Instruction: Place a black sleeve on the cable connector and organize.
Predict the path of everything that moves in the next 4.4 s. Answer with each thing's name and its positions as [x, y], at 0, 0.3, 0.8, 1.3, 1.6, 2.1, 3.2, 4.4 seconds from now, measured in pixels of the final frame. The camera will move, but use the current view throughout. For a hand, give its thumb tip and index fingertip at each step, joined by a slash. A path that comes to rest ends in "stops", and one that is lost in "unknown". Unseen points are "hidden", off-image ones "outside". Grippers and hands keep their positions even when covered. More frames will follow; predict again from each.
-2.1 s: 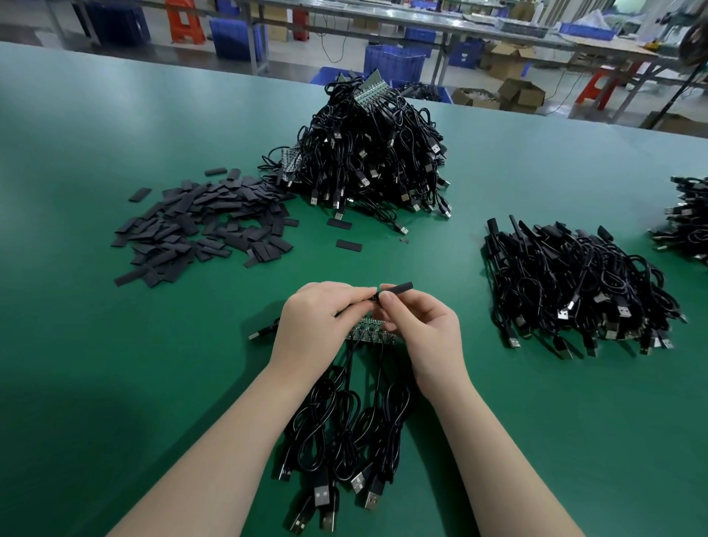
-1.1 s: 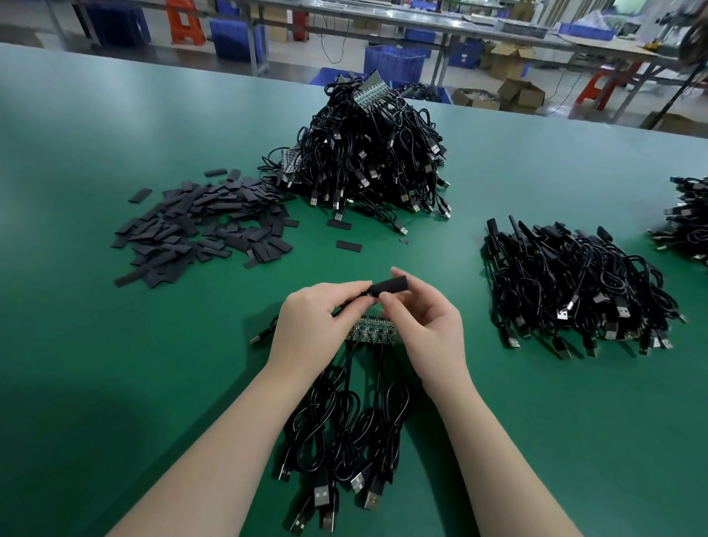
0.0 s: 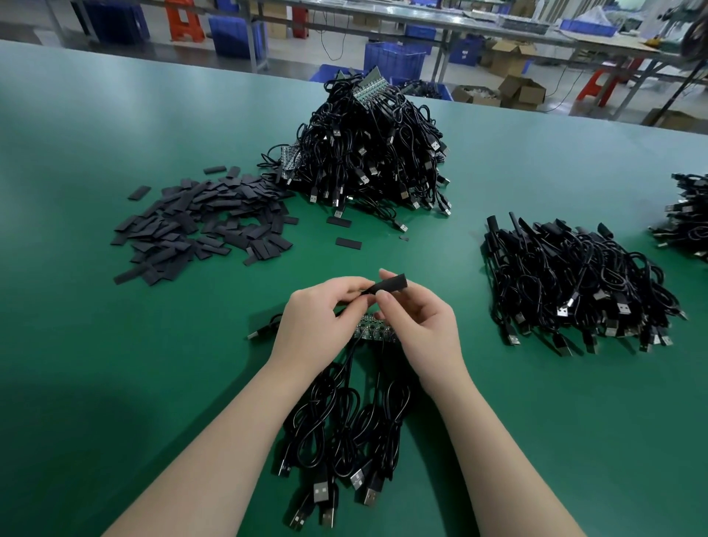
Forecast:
flat black sleeve: [388, 285] [398, 286] [398, 282] [402, 280] [399, 279] [398, 282] [388, 281] [387, 283]
right hand: [378, 297]/[376, 276] [385, 293]/[384, 279] [380, 294]/[379, 285] [384, 290]/[385, 281] [378, 293]/[377, 285] [389, 286]/[396, 266] [387, 288]/[399, 260] [383, 293]/[404, 249]

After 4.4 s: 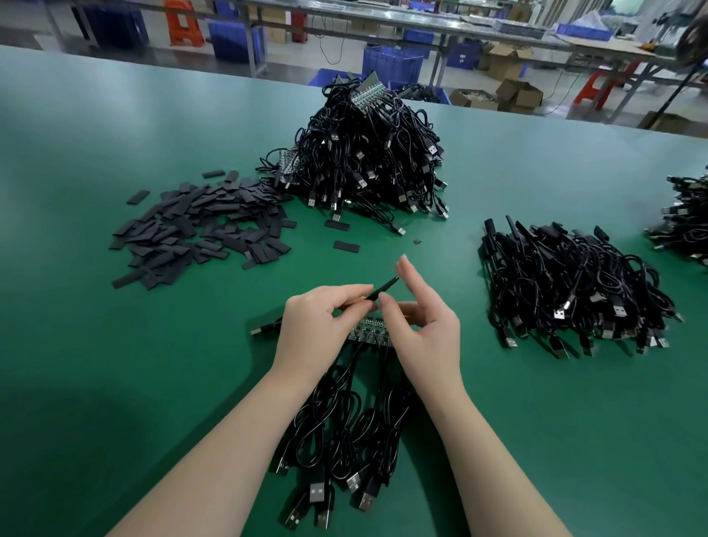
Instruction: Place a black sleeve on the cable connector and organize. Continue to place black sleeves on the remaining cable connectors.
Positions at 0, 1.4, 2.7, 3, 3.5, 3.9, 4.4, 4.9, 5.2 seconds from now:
coiled black USB cable: [340, 311] [383, 306] hidden hidden hidden hidden hidden hidden hidden
flat black sleeve: [385, 287] [446, 270] hidden hidden hidden hidden hidden hidden hidden
coiled black USB cable: hidden hidden hidden hidden hidden hidden [408, 392] [404, 239] [282, 294]
left hand: [366, 303]/[370, 284] [361, 292]/[369, 283] [367, 312]/[365, 286] [374, 307]/[363, 268] [382, 319]/[369, 276] [381, 318]/[362, 281] [379, 314]/[356, 274] [355, 270]/[310, 235] [367, 294]/[366, 263]
right hand: [380, 296]/[401, 253] [402, 279]/[388, 286] [372, 343]/[389, 319] [368, 320]/[378, 303] [384, 310]/[389, 305] [386, 308]/[394, 311] [457, 287]/[458, 286] [445, 171]/[457, 169] [376, 265]/[382, 261]

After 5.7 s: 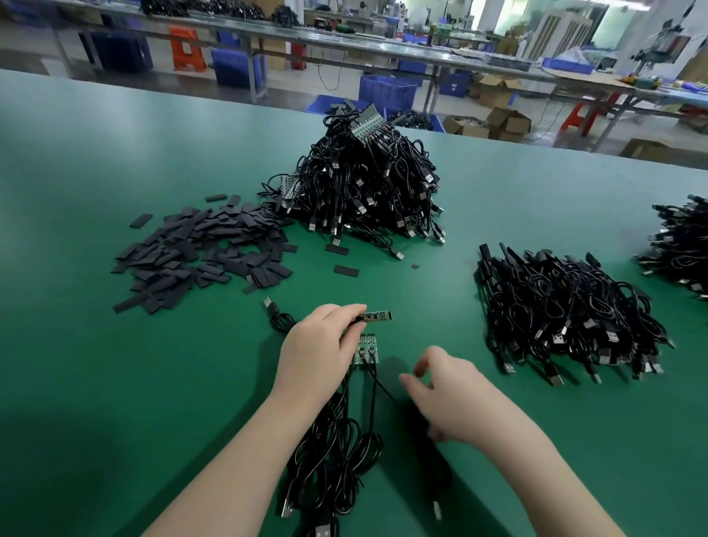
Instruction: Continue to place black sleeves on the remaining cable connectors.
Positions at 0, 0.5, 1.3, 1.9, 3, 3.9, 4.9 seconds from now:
flat black sleeve: [346, 270] [346, 270] [358, 248] [399, 317] [397, 315] [411, 308] [410, 310]
left hand: [359, 323]/[362, 305] [369, 320]/[366, 311] [361, 305]/[361, 298] [378, 328]/[379, 308] [374, 325]/[378, 323] [379, 329]/[382, 314] [373, 321]/[383, 312]
right hand: [400, 371]/[419, 379] [349, 270]/[351, 259] [353, 253]/[356, 249] [389, 322]/[398, 305] [383, 326]/[383, 316] [412, 309]/[414, 306] [410, 314]/[413, 313]

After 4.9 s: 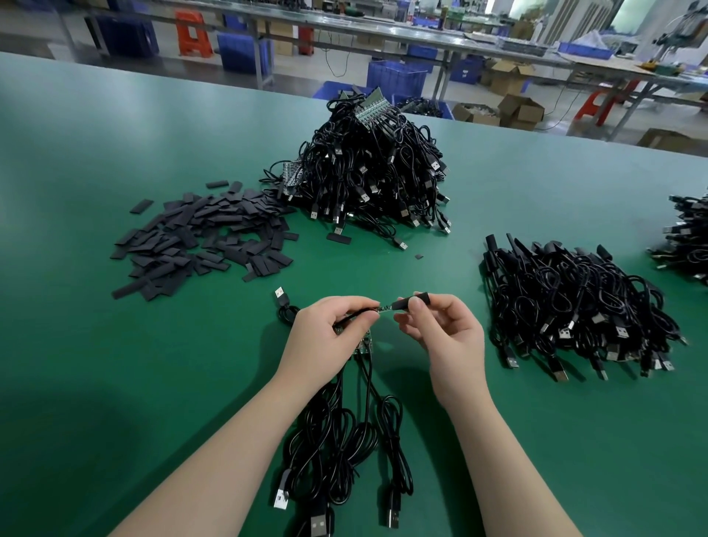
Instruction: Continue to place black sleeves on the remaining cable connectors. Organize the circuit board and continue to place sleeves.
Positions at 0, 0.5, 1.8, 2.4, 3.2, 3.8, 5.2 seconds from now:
green circuit board strip with attached USB cables: [338, 433] [338, 433] [338, 433] [338, 433] [338, 433] [338, 433] [344, 420]
coiled black USB cable: [290, 316] [289, 315] [292, 315] [294, 318] [342, 324] [355, 324] hidden
flat black sleeve: [410, 301] [399, 305] [396, 310] [398, 303] [391, 301] [416, 303] hidden
left hand: [372, 312]/[383, 303] [377, 318]/[379, 304] [371, 320]/[374, 306] [374, 320]/[382, 301] [358, 319]/[375, 300] [365, 322]/[376, 308] [362, 314]/[363, 319]
right hand: [411, 304]/[414, 304] [398, 308]/[402, 304] [381, 315]/[392, 313] [387, 310]/[404, 280] [366, 318]/[361, 306] [373, 318]/[369, 317] [366, 327]/[375, 328]

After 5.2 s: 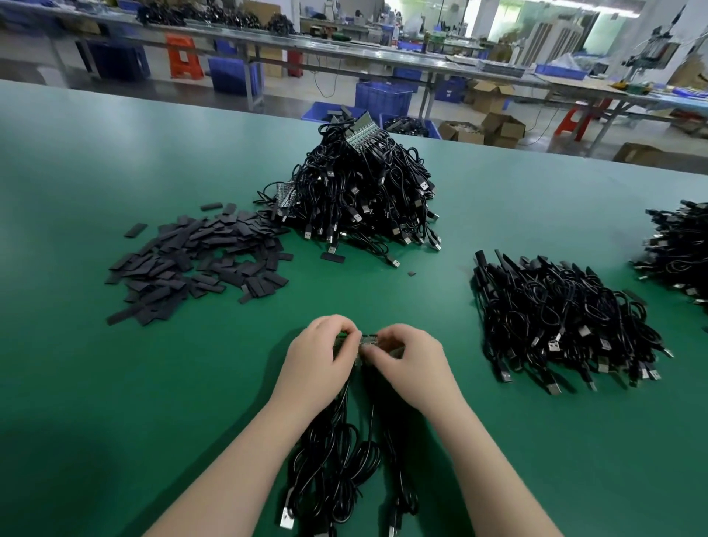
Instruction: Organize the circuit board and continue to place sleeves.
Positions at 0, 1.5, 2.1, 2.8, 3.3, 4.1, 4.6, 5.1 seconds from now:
coiled black USB cable: hidden hidden [375, 434] [425, 343] [274, 352] hidden hidden [256, 348]
left hand: [358, 333]/[359, 338] [367, 346]/[357, 320] [365, 343]/[350, 314] [305, 298]/[293, 267] [370, 342]/[363, 307] unknown
right hand: [362, 346]/[371, 346] [375, 339]/[378, 343] [405, 328]/[405, 337] [459, 234]/[463, 235] [386, 311]/[392, 315] [275, 290]/[269, 272] [291, 292]/[274, 286] [310, 245]/[307, 220]

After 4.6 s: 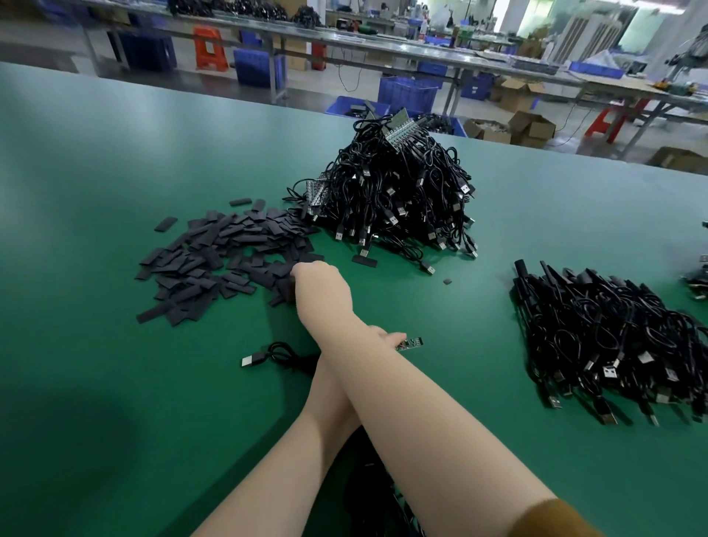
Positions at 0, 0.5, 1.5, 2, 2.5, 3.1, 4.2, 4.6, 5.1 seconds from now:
coiled black USB cable: hidden [288, 355] [299, 360] [300, 362] [298, 360] [300, 360] [304, 359] stops
flat black sleeve: hidden [369, 251] [447, 342] [437, 343] [446, 342] [444, 344] [436, 348] [440, 348] [443, 347]
right hand: [323, 297]/[307, 290] [354, 251]/[351, 224] [445, 343]/[457, 337] [425, 351]/[436, 327] [440, 345]/[450, 326] [440, 347]/[449, 332] [429, 353]/[436, 339] [428, 351]/[434, 334] [429, 349]/[437, 330]

